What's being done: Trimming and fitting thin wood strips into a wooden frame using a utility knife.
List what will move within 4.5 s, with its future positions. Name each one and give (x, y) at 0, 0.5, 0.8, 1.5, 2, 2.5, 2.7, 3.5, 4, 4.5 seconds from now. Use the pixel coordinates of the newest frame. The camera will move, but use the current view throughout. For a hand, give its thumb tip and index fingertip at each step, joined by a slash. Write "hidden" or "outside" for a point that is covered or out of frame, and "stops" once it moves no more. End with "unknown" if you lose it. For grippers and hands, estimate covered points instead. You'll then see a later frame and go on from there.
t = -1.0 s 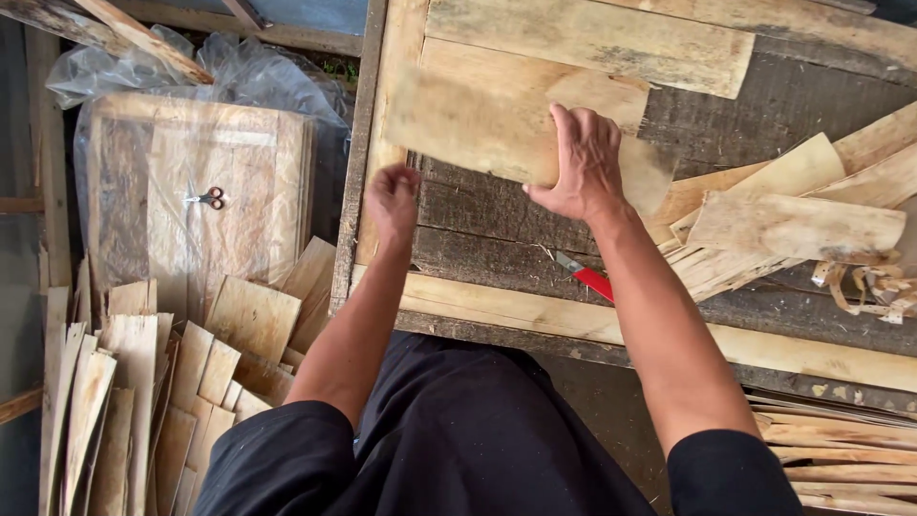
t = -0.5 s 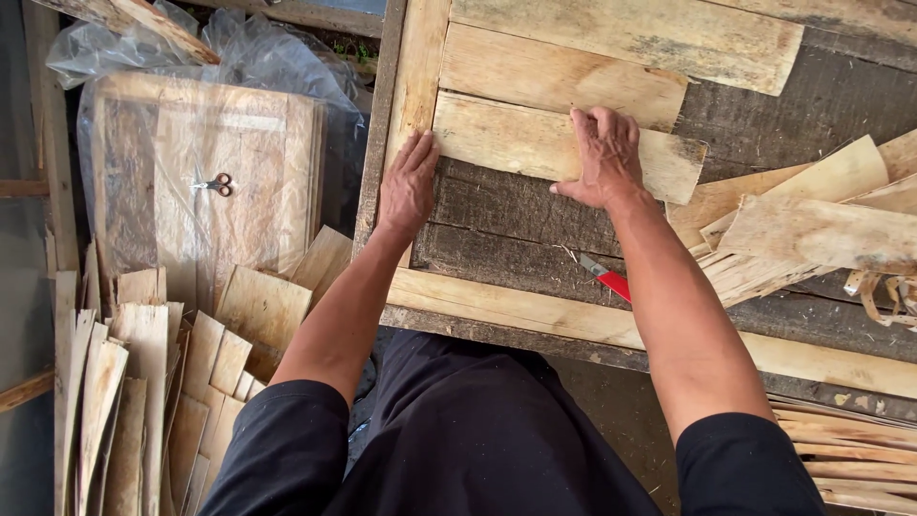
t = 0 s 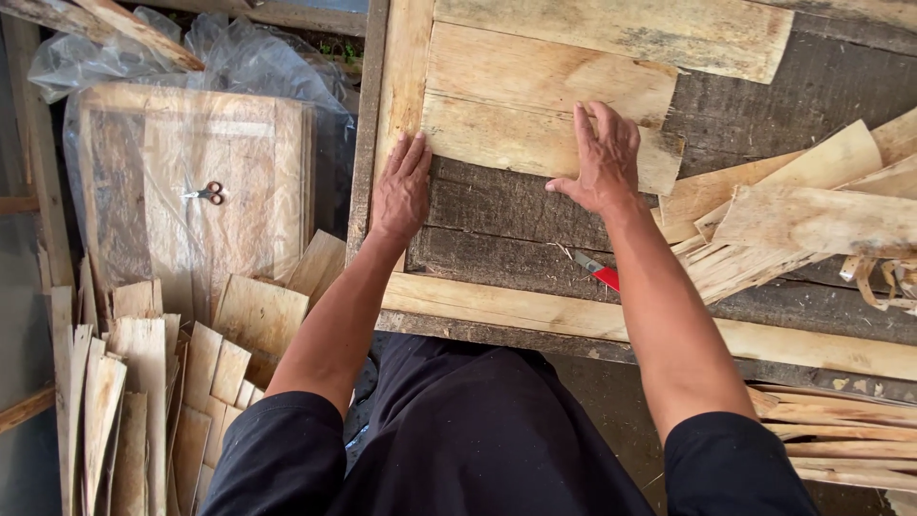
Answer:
smooth pale wood strip: (800, 171) (800, 171) (800, 171) (800, 171) (800, 171) (800, 171) (800, 171) (793, 172) (854, 176) (834, 161)
wood strip with brown blotches: (822, 222) (822, 222) (822, 222) (822, 222) (822, 222) (822, 222) (822, 222) (892, 236) (906, 252) (906, 252)
left hand: (422, 178)/(426, 145) (426, 175)/(429, 143) (425, 175)/(429, 146) (426, 176)/(429, 152) (406, 179)/(440, 148) (408, 176)/(444, 145) (411, 174)/(443, 143) (406, 172)/(444, 141) (400, 174)/(442, 142) (404, 174)/(435, 136)
right hand: (549, 193)/(583, 102) (612, 200)/(677, 151) (621, 195)/(672, 149) (630, 193)/(671, 147) (633, 192)/(671, 146) (657, 198)/(697, 159) (660, 206)/(694, 169) (695, 224)/(728, 183) (756, 208)/(777, 204) outside

